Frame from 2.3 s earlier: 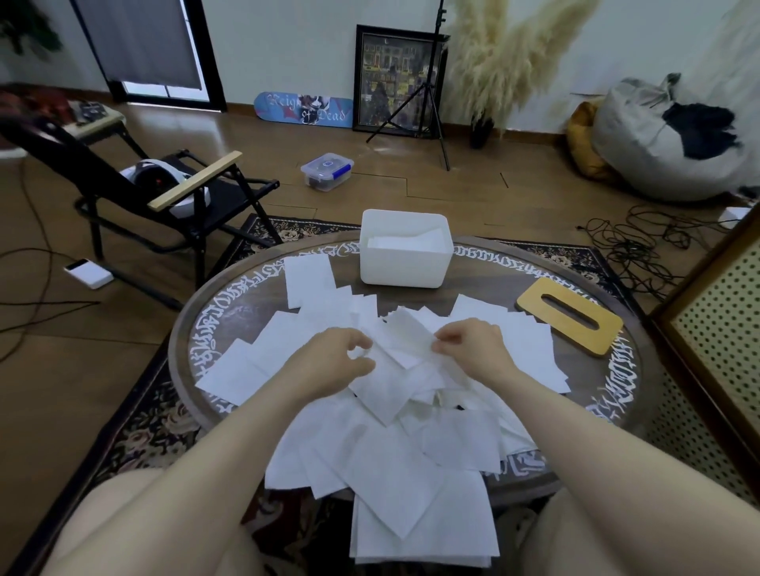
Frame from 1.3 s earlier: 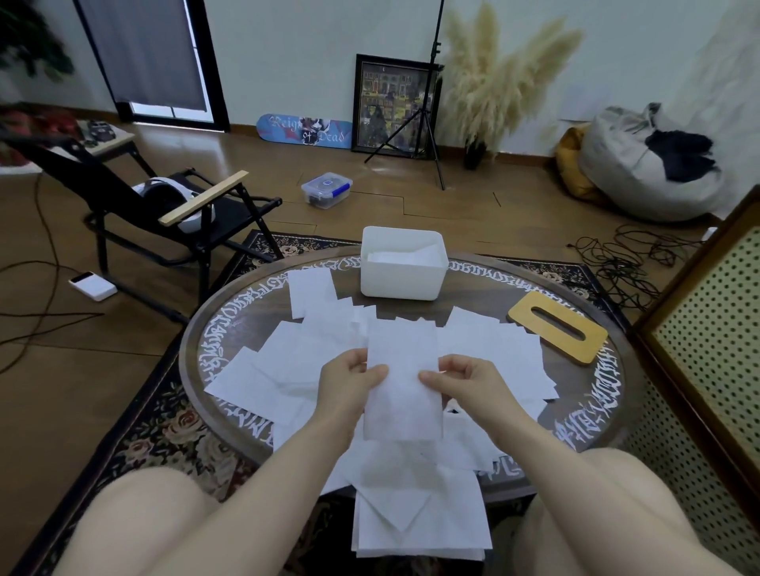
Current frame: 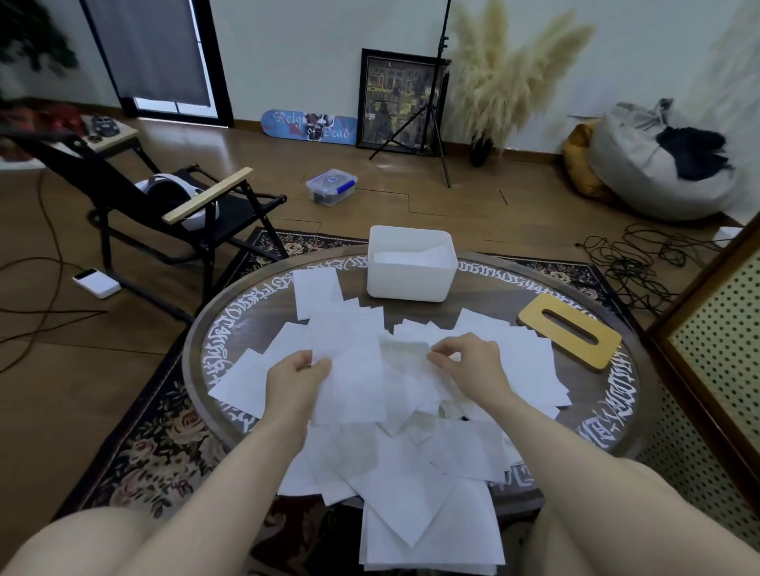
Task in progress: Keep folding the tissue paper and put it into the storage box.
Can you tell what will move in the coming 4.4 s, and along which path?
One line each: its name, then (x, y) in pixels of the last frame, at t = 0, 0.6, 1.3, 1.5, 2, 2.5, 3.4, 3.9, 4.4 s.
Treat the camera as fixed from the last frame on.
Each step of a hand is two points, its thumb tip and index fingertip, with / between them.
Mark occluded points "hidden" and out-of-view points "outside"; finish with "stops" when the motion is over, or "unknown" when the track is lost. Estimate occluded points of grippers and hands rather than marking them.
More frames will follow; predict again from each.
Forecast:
white tissue bundle: (348, 368) (357, 363) (406, 376) (409, 377) (415, 375) (417, 384) (361, 376) (340, 375) (348, 372)
white tissue sheet: (410, 371) (440, 345) (422, 380) (425, 379) hidden hidden hidden hidden hidden
white tissue sheet: hidden hidden hidden hidden hidden hidden (429, 386) (402, 383) (422, 362)
left hand: (327, 361)/(334, 354) (332, 358)/(344, 362) (377, 359)/(392, 353) (382, 359)/(395, 353) (389, 364)/(402, 357) (400, 359)/(405, 360) (342, 366)/(348, 358) (322, 368)/(328, 360) (330, 365)/(338, 359)
right hand: (431, 350)/(428, 357) (465, 331)/(462, 335) (450, 364)/(455, 366) (454, 369)/(457, 371) (446, 367)/(449, 368) (444, 375)/(450, 377) (441, 393)/(438, 359) (410, 393)/(405, 377) (446, 357)/(439, 360)

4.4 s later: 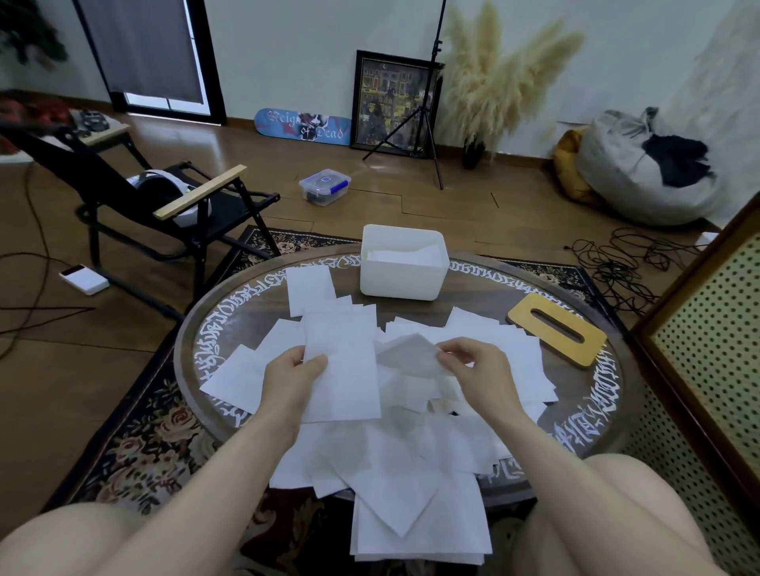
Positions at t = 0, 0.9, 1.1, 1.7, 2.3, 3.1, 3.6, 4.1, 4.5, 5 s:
white tissue bundle: (341, 367) (394, 370) (394, 370) (403, 371) (392, 364) (397, 395) (397, 390) (410, 330) (411, 273) (411, 241)
left hand: (323, 360)/(331, 354) (373, 360)/(386, 355) (368, 358)/(384, 354) (374, 358)/(390, 356) (363, 355)/(377, 347) (357, 400)/(351, 400) (354, 398)/(356, 396) (367, 325)/(366, 322) (366, 268)/(369, 259) (372, 229)/(375, 223)
right hand: (438, 353)/(430, 356) (448, 357)/(448, 359) (448, 359)/(450, 362) (433, 364)/(433, 366) (411, 386)/(413, 383) (441, 396)/(437, 395) (437, 399)/(429, 397) (448, 338)/(452, 340) (454, 286)/(450, 279) (447, 245)/(439, 240)

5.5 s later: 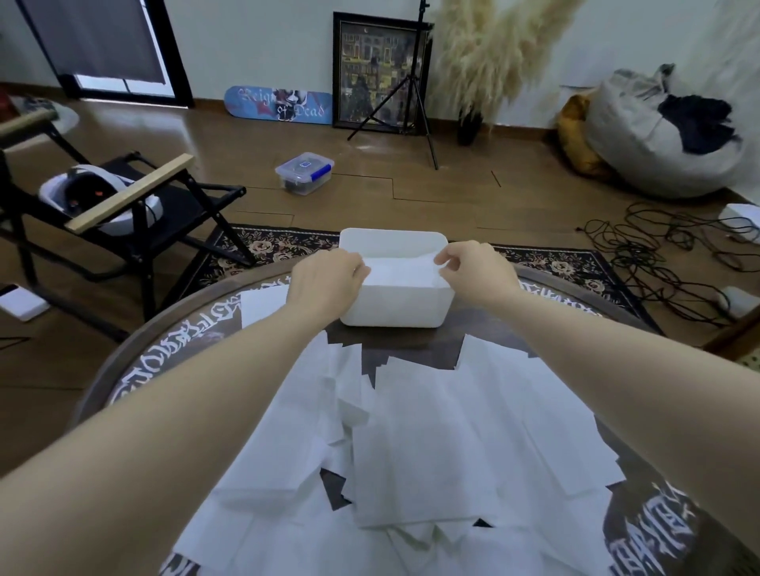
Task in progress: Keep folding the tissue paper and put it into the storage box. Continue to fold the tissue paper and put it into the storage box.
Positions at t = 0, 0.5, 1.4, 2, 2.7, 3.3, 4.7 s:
white tissue bundle: (400, 272) (401, 293) stops
white tissue bundle: (422, 445) (422, 445) (422, 445) (422, 445) (401, 448) (400, 444) (411, 477)
white storage box: (394, 281) (398, 290) (406, 313) (406, 322) stops
left hand: (362, 260)/(352, 274) (353, 296)/(356, 301) (355, 328)/(364, 299) (356, 516)/(357, 460) (348, 545)/(341, 506) (348, 543)/(338, 511) (387, 492)/(399, 472)
right hand: (451, 263)/(438, 257) (455, 297)/(442, 297) (461, 339)/(448, 316) (460, 523)/(444, 469) (422, 501)/(412, 443) (427, 480)/(412, 443) (468, 508)/(471, 510)

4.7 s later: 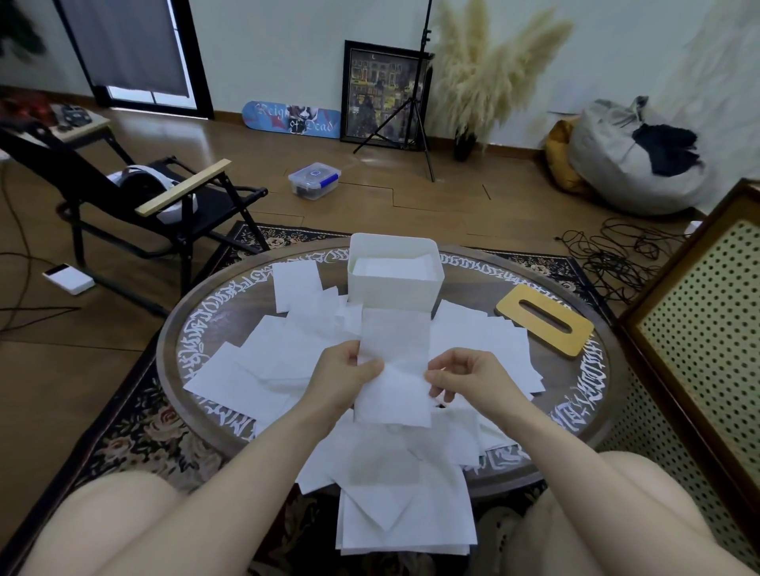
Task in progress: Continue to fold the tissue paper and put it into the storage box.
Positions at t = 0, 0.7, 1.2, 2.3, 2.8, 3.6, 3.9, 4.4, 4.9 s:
white tissue bundle: (394, 367) (343, 365) (351, 365) (379, 370) (406, 370) (408, 373) (404, 371) (375, 358) (365, 357)
white tissue sheet: (449, 437) (449, 437) (448, 438) (435, 357) (411, 366) hidden hidden hidden hidden
left hand: (378, 364)/(386, 353) (327, 363)/(338, 356) (337, 361)/(347, 353) (361, 358)/(379, 360) (376, 359)/(395, 350) (392, 356)/(397, 351) (383, 366)/(393, 351) (349, 358)/(361, 343) (343, 357)/(355, 344)
right hand: (427, 375)/(429, 376) (452, 427)/(451, 408) (485, 427)/(450, 409) (458, 351)/(456, 353) (434, 352)/(435, 357) (434, 360)/(436, 360) (440, 365)/(441, 362) (478, 388)/(477, 367) (454, 385)/(451, 353)

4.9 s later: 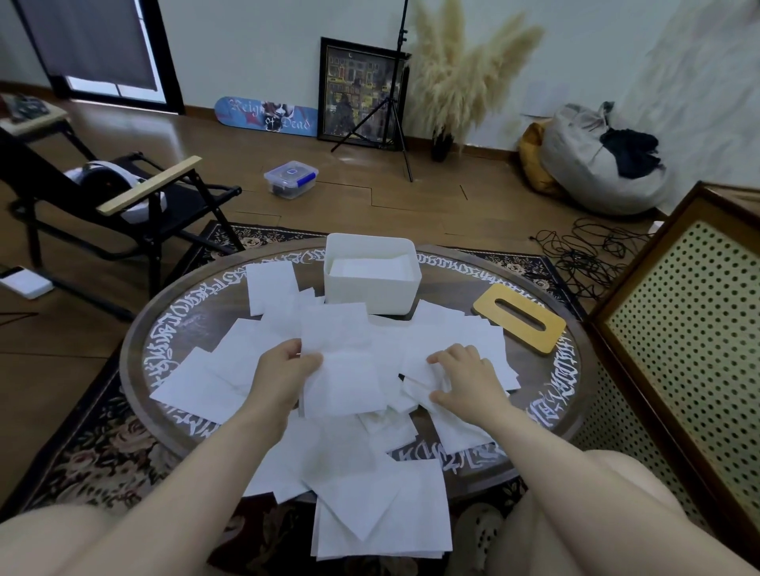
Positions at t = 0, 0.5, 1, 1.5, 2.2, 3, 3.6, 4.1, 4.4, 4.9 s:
white tissue bundle: (341, 360) (334, 359) (338, 359) (348, 359) (363, 375) (380, 370) (382, 370) (367, 360) (365, 363) (369, 387)
white tissue sheet: (433, 378) (433, 378) (433, 378) (456, 350) (405, 377) (381, 370) hidden hidden hidden hidden
left hand: (319, 361)/(330, 346) (311, 360)/(323, 345) (316, 359)/(327, 344) (323, 359)/(334, 342) (356, 368)/(367, 359) (355, 361)/(367, 355) (349, 344)/(371, 352) (349, 356)/(351, 341) (350, 357)/(350, 343) (319, 381)/(310, 390)
right hand: (432, 385)/(428, 352) (423, 383)/(424, 346) (440, 348)/(437, 354) (472, 319)/(469, 330) (435, 333)/(431, 335) (404, 355)/(403, 361) (403, 354)/(402, 360) (388, 361)/(398, 350) (385, 395)/(383, 394) (410, 385)/(416, 392)

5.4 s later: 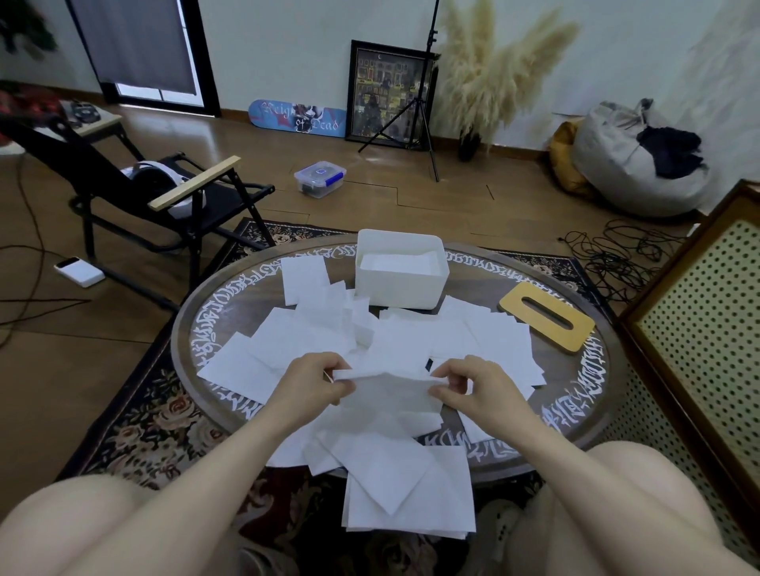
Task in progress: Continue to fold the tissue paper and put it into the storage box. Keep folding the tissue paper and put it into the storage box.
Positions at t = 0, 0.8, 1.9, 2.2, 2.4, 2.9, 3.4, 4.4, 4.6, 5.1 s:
white tissue bundle: (389, 387) (402, 347) (405, 247) (403, 256) stops
left hand: (348, 385)/(351, 383) (355, 344)/(354, 339) (366, 234)/(368, 225) (364, 242)/(365, 233) (373, 248)/(370, 241) (376, 277)/(374, 261) (374, 345)/(376, 331) (393, 398)/(390, 381) (393, 399)/(390, 382) (414, 381)/(417, 356)
right hand: (432, 388)/(431, 383) (443, 353)/(443, 361) (441, 249)/(436, 243) (443, 254)/(438, 245) (439, 257)/(432, 247) (438, 281)/(430, 269) (455, 349)/(451, 325) (496, 387)/(500, 361) (498, 383)/(501, 364) (503, 354)/(494, 357)

